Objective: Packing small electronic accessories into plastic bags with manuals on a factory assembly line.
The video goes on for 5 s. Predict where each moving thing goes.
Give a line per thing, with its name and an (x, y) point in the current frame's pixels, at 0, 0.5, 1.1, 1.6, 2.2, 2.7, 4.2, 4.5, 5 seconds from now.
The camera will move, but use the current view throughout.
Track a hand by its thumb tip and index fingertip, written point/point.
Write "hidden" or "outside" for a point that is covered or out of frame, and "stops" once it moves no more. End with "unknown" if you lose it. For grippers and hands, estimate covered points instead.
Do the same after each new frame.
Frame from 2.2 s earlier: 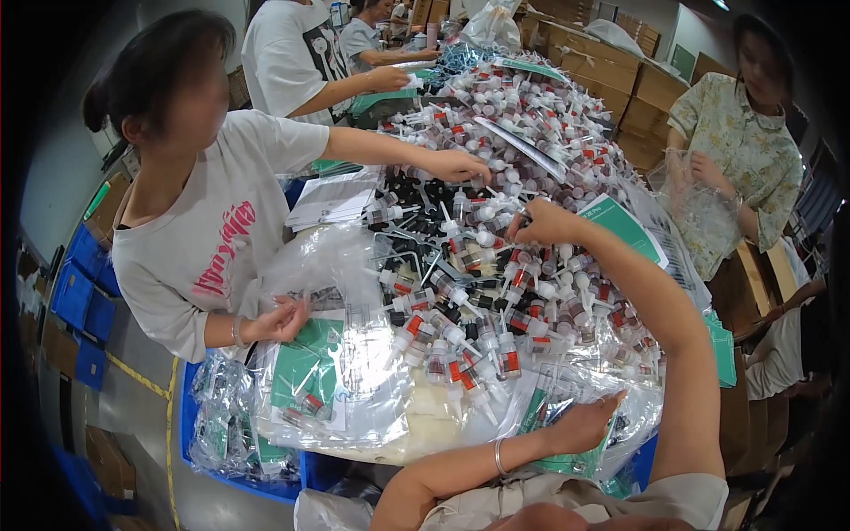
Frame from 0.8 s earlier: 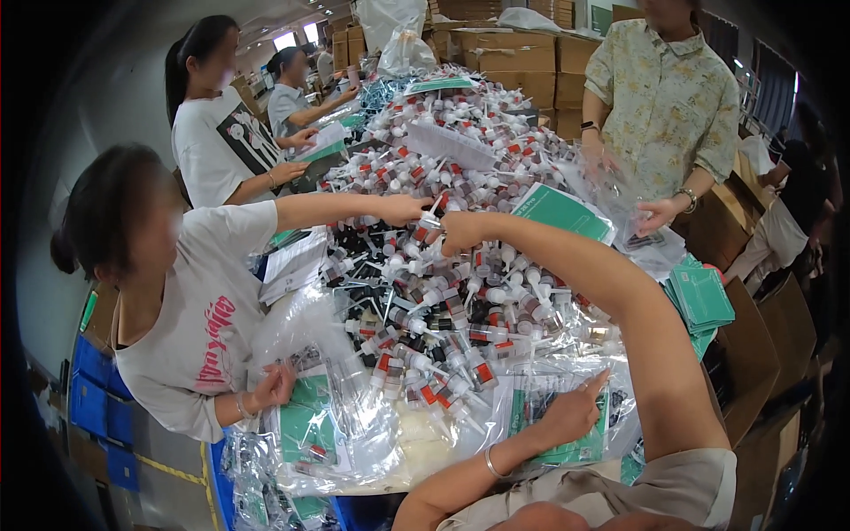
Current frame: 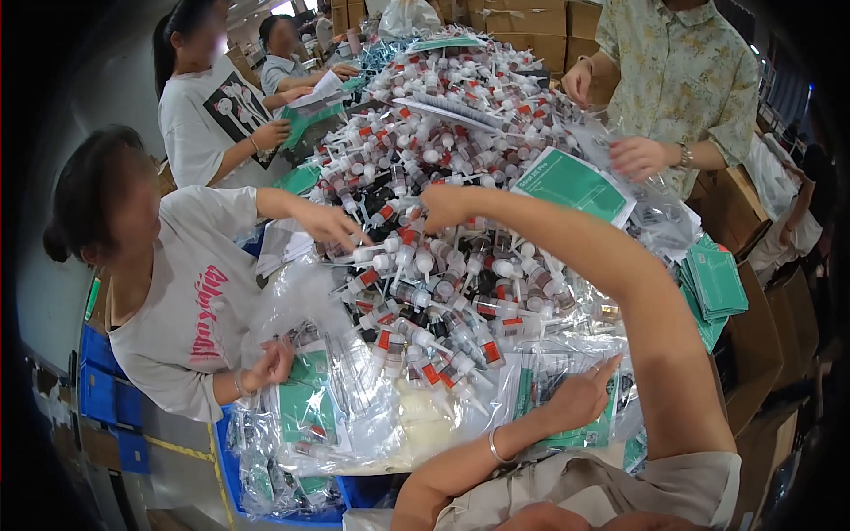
clear plastic bag with green manual: (566, 402) (567, 406) (567, 402) (571, 395) (577, 398) (578, 399) (704, 493) (753, 502) (750, 465)
left hand: (601, 393)/(612, 351) (603, 397)/(618, 356) (603, 396)/(615, 353) (604, 385)/(618, 347) (599, 368)/(605, 323) (641, 375)/(651, 318) (764, 377)/(805, 293) unknown
right hand: (432, 234)/(424, 227) (483, 254)/(486, 246) (481, 239)/(477, 236) (488, 224)/(488, 216) (623, 323)/(618, 339) (602, 356)/(592, 341) (752, 389)/(772, 390) unknown

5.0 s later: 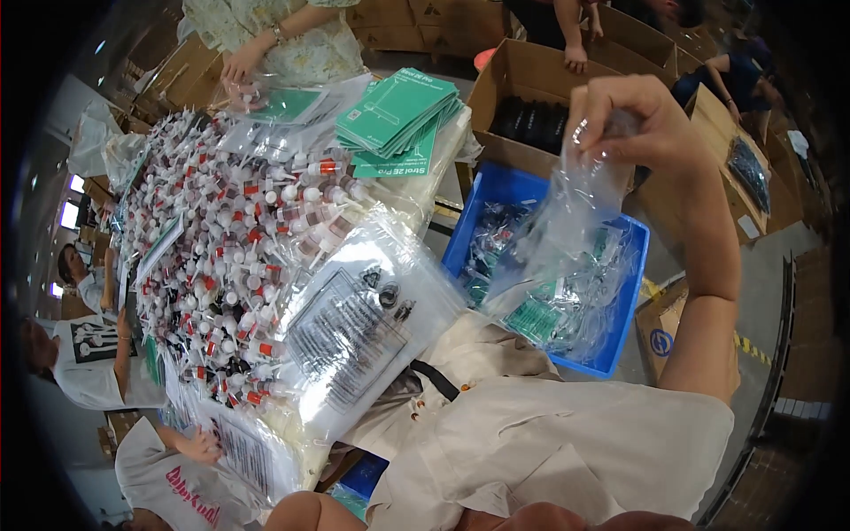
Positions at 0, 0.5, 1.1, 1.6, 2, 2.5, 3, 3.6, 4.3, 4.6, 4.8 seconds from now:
clear plastic bag with green manual: (551, 246) (519, 247) (505, 292) hidden hidden hidden hidden hidden hidden hidden hidden
right hand: (590, 160)/(599, 149) (527, 165)/(527, 163) (498, 254)/(480, 246) (320, 476)/(310, 489) (284, 448)/(280, 462) (288, 458)/(284, 472) (297, 486)/(293, 499) (308, 506)/(304, 520) (314, 519)/outside (308, 517)/outside (288, 508)/(279, 522)

